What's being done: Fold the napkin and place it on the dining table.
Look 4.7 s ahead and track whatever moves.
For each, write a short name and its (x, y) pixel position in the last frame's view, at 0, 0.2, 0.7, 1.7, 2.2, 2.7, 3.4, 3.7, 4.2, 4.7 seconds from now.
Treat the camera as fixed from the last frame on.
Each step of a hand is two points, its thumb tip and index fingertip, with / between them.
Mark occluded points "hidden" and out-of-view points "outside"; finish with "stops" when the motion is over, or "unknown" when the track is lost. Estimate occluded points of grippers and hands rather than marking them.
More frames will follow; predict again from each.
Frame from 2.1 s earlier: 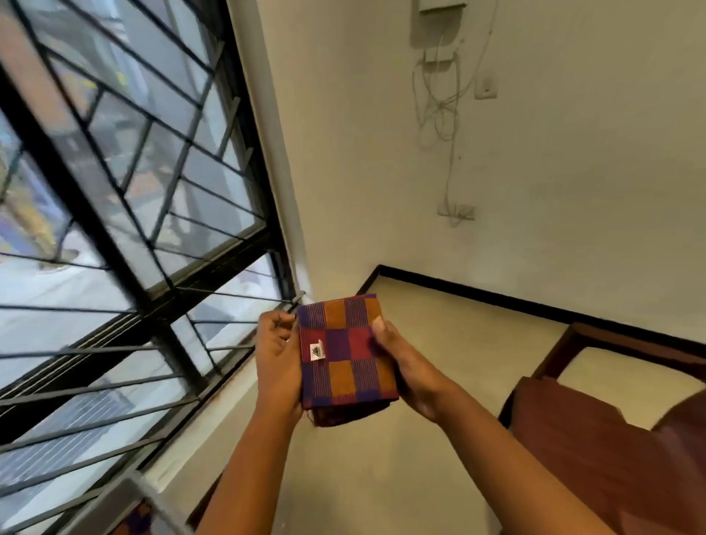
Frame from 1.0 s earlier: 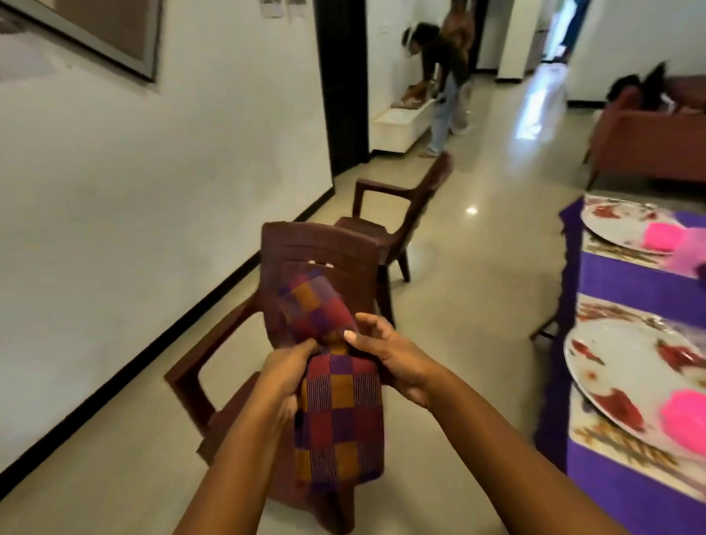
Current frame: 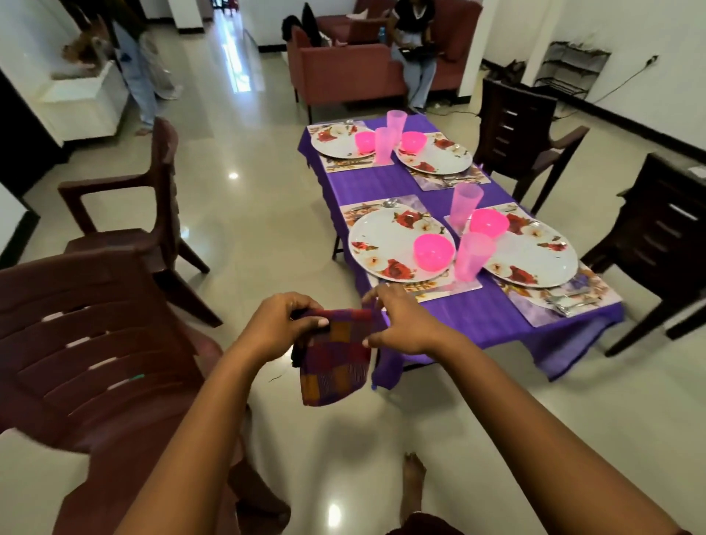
purple and orange checkered napkin: (334, 353) (364, 333) (451, 300) (462, 311) (453, 307) (457, 318) hidden hidden hidden hidden
left hand: (329, 322)/(329, 322) (380, 296)/(379, 286) (423, 296)/(411, 284) (455, 329)/(447, 320) (483, 362)/(489, 342) (549, 511)/(572, 514) outside outside outside outside
right hand: (362, 339)/(366, 305) (378, 325)/(378, 304) (464, 301)/(461, 301) (495, 325)/(504, 314) (550, 387)/(561, 380) outside outside outside outside unknown

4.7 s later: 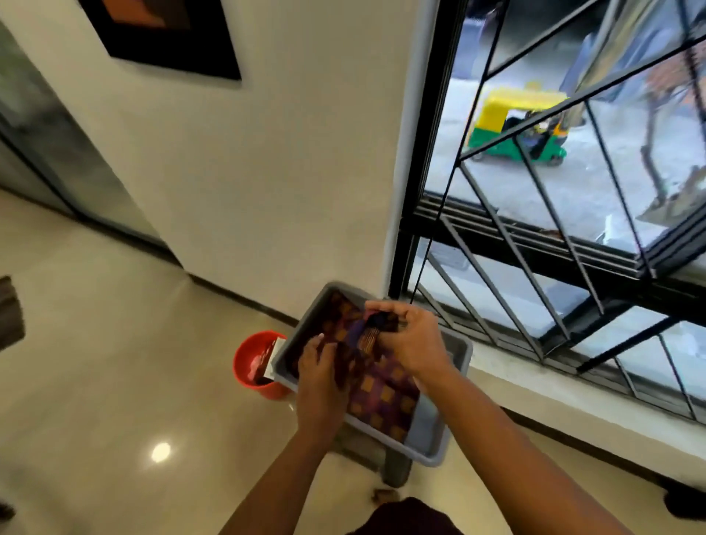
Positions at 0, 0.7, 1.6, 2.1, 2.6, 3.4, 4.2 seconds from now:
purple and orange checkered napkin: (373, 364) (489, 423) hidden hidden hidden hidden hidden
left hand: (347, 371)/(340, 345) (409, 383)/(436, 363) unknown
right hand: (380, 341)/(366, 310) outside/(699, 478) unknown

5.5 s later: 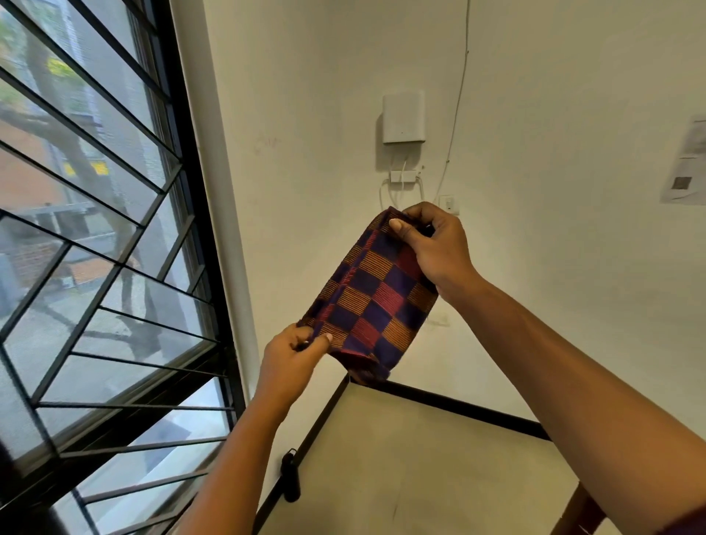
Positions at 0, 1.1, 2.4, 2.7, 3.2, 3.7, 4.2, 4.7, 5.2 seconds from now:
purple and orange checkered napkin: (370, 296) (375, 305) (350, 373) (346, 381) (342, 391) (337, 380) (347, 410) (332, 419) (429, 527)
left hand: (321, 331)/(325, 332) (344, 381)/(345, 373) (327, 356)/(336, 345) (315, 351)/(328, 347) (324, 393)/(315, 358) (299, 385)/(307, 365) (298, 394)/(294, 383) (279, 391)/(298, 401) (402, 529)/(396, 479)
right hand: (394, 216)/(397, 219) (417, 236)/(417, 243) (379, 293)/(393, 290) (366, 358)/(356, 366) (359, 365)/(353, 355) (364, 372)/(352, 358) (380, 379)/(368, 381) (364, 417)/(374, 392) outside/(492, 527)

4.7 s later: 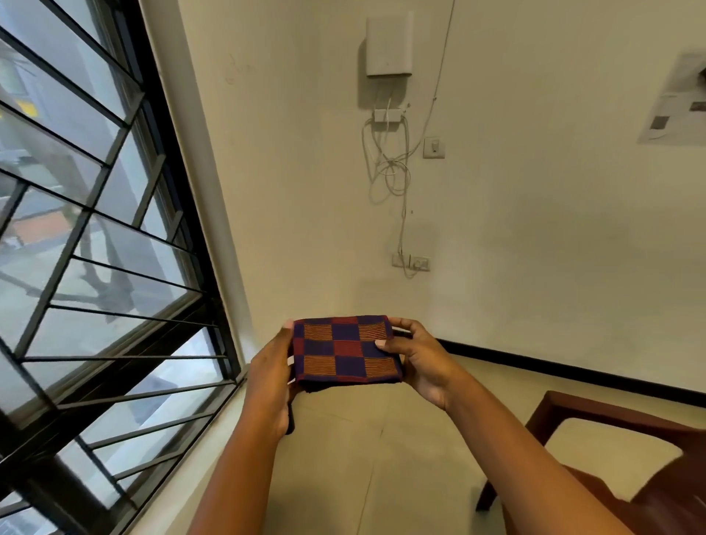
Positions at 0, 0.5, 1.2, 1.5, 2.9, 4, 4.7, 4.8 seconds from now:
purple and orange checkered napkin: (345, 351) (435, 436) outside outside hidden hidden hidden hidden
left hand: (293, 326)/(312, 335) (413, 439)/(404, 400) outside outside unknown
right hand: (376, 348)/(382, 325) (478, 449)/(489, 432) outside unknown

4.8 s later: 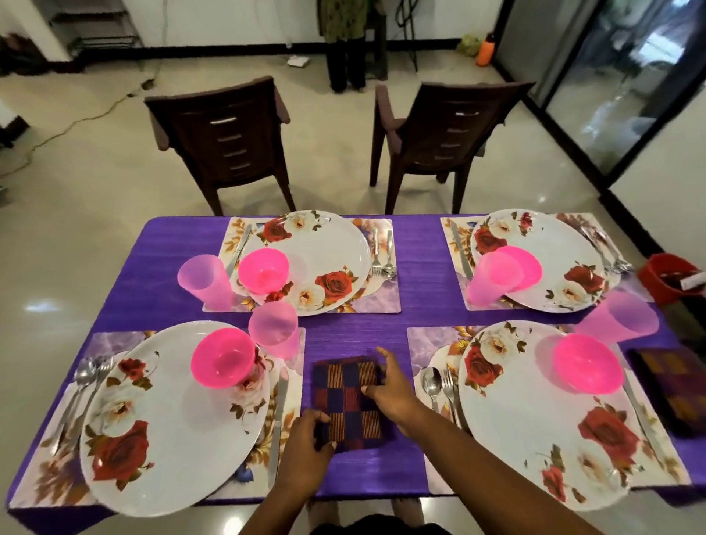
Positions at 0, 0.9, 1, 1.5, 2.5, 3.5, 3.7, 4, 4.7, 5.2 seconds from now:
purple and orange checkered napkin: (347, 403) (362, 403) (362, 403) hidden hidden hidden hidden hidden hidden hidden
left hand: (331, 444)/(329, 421) (470, 411)/(487, 400) (527, 422)/(545, 414) outside outside outside outside outside outside outside
right hand: (366, 390)/(375, 350) (526, 452)/(538, 408) (568, 482)/(594, 432) outside outside outside outside outside outside unknown

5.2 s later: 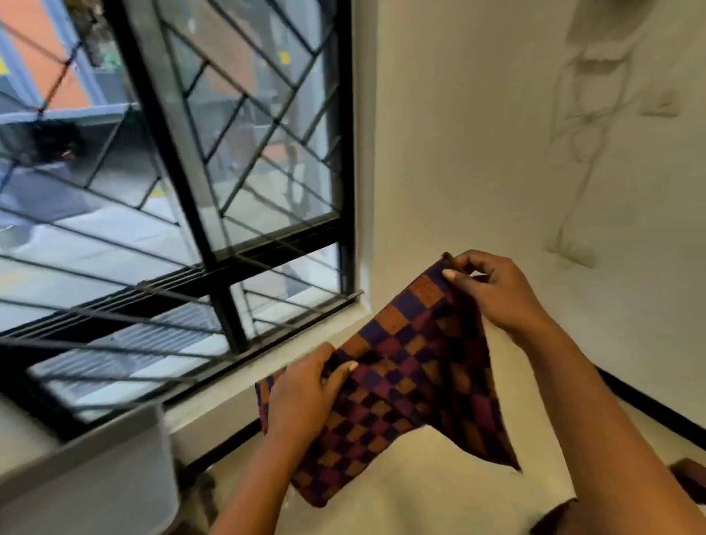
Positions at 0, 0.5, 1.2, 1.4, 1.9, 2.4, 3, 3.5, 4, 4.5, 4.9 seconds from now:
purple and orange checkered napkin: (392, 381) (497, 302) (454, 253) (461, 247) (497, 234) (535, 202) (540, 211) (527, 212) (556, 213) (550, 231) (543, 224)
left hand: (353, 360)/(337, 370) (501, 253)/(469, 241) (473, 200)/(448, 190) (451, 190)/(427, 184) (440, 183)/(451, 183) (481, 189)/(492, 169) (484, 183)/(484, 150) (467, 170)/(476, 169) (487, 206)/(493, 197) (498, 262)/(540, 228) (537, 225)/(543, 215)
right hand: (445, 271)/(445, 278) (589, 299)/(588, 296) (506, 281)/(512, 251) (556, 236)/(561, 211) (608, 179)/(610, 181) (589, 215)/(650, 144) (629, 185)/(646, 171) (641, 212)/(619, 209) (626, 206)/(645, 196) (586, 219)/(617, 188) (522, 257)/(535, 228)

